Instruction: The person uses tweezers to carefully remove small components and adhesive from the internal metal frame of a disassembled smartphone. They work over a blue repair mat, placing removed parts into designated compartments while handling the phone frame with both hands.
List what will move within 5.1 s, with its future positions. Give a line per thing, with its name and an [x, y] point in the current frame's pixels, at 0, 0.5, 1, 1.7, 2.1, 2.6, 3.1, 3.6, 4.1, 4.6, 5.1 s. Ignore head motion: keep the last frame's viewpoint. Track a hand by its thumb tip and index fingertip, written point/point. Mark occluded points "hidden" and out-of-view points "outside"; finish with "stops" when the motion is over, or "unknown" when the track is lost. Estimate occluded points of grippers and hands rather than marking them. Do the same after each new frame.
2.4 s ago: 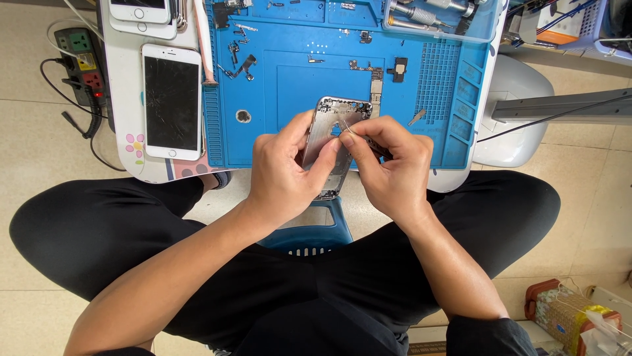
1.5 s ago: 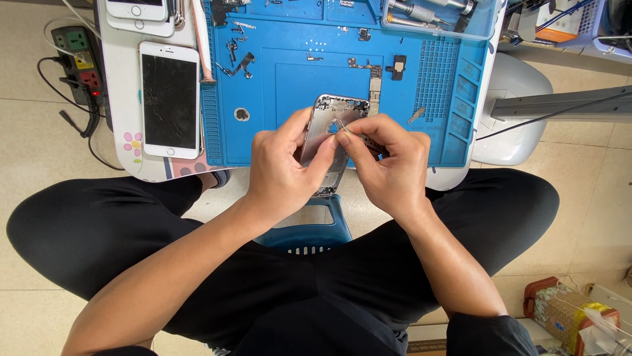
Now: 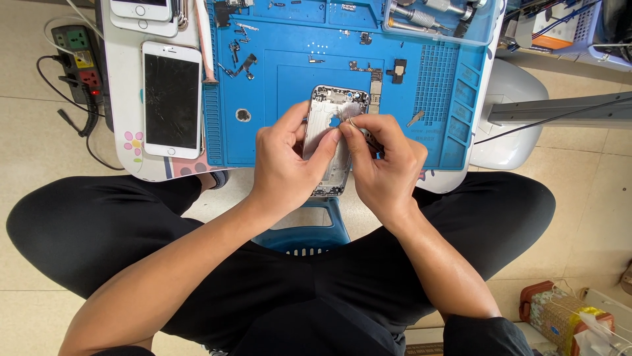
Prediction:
silver phone back housing: [333, 140] [322, 128] [322, 128] [325, 127] [330, 131] [333, 130] [325, 120] [403, 84] [428, 70] [419, 72] [423, 68]
curved metal tweezers: [365, 136] [362, 140] [356, 136] [358, 137] [360, 138] [362, 140] [376, 128] [451, 111] [470, 97] stops
left hand: [333, 134]/[330, 114] [326, 117]/[332, 111] [321, 123]/[337, 123] [329, 121]/[332, 126] [325, 109]/[342, 121] [336, 129]/[346, 129] [322, 114]/[327, 121] [273, 36]/[274, 51] outside outside outside
right hand: [349, 122]/[350, 126] [355, 132]/[348, 133] [357, 119]/[346, 131] [364, 122]/[350, 135] [360, 128]/[353, 131] [361, 127]/[352, 135] [342, 136]/[349, 138] [414, 105]/[426, 117] [436, 89]/[448, 115] [427, 90]/[440, 116] [432, 87]/[444, 113]

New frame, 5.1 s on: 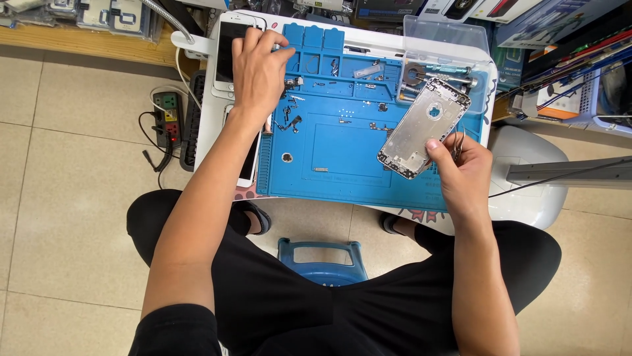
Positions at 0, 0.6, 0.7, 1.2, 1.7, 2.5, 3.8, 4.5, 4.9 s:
silver phone back housing: [424, 128] [421, 137] [410, 140] [358, 136] [356, 141] [331, 107] [332, 116] stops
curved metal tweezers: [457, 147] [452, 158] [442, 166] [415, 113] [414, 127] [389, 136] [385, 145] stops
left hand: [285, 56]/[294, 48] [281, 33]/[268, 56] [297, 51]/[305, 81] [354, 123]/[365, 105] [337, 107]/[353, 103] [355, 134]/[350, 119] [356, 138]/[349, 129] [354, 142]/[344, 124] [356, 145]/[348, 125]
right hand: [431, 141]/[441, 160] [426, 152]/[432, 171] [414, 155]/[416, 168] [403, 105]/[397, 96] [382, 121]/[384, 121] [376, 127]/[373, 128] [374, 138]/[368, 138] stops

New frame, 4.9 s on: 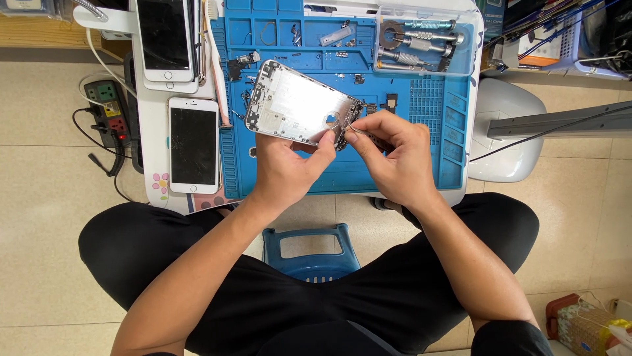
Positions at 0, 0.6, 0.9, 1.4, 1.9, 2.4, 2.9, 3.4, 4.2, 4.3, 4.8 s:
left hand: [334, 137]/[321, 112] [335, 136]/[324, 115] [334, 137]/[322, 116] [332, 135]/[320, 116] [336, 136]/[320, 116] [333, 139]/[323, 117] [334, 141]/[325, 124] [328, 140]/[324, 134] [325, 131]/[322, 140] [323, 133]/[320, 141] [326, 137]/[322, 148]
right hand: [349, 130]/[346, 131] [349, 131]/[346, 131] [348, 131]/[345, 130] [348, 131]/[348, 132] [350, 131]/[347, 131] [350, 133]/[348, 132] [347, 134]/[346, 135] [346, 135]/[345, 137] [347, 139]/[350, 131] [346, 139]/[348, 136] [346, 142]/[349, 144]

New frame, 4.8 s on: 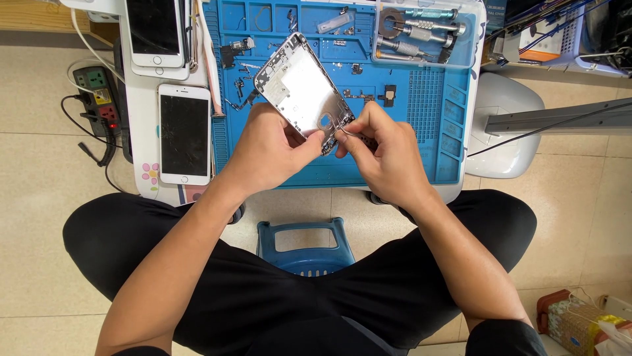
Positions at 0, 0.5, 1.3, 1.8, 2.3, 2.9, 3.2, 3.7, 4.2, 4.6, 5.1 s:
left hand: [321, 128]/[317, 139] [320, 127]/[318, 137] [321, 111]/[311, 133] [323, 120]/[319, 129] [322, 122]/[316, 139] [322, 130]/[317, 142] [323, 132]/[321, 145] [325, 125]/[323, 131] [326, 120]/[321, 133] [324, 127]/[325, 139] [326, 125]/[323, 126]

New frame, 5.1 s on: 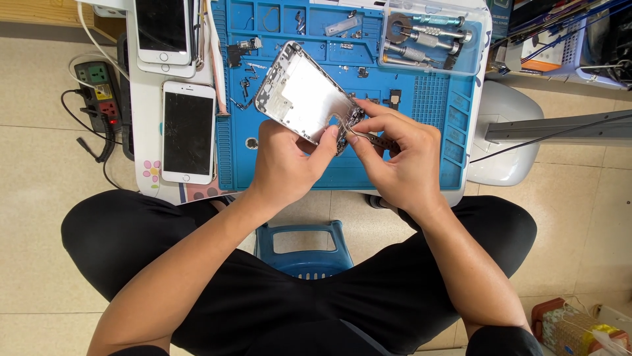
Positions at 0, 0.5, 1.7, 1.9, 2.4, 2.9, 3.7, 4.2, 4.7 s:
curved metal tweezers: [369, 137] [369, 136] [371, 140] [371, 140] [371, 140] [373, 140] [372, 141] [370, 140] [385, 135]

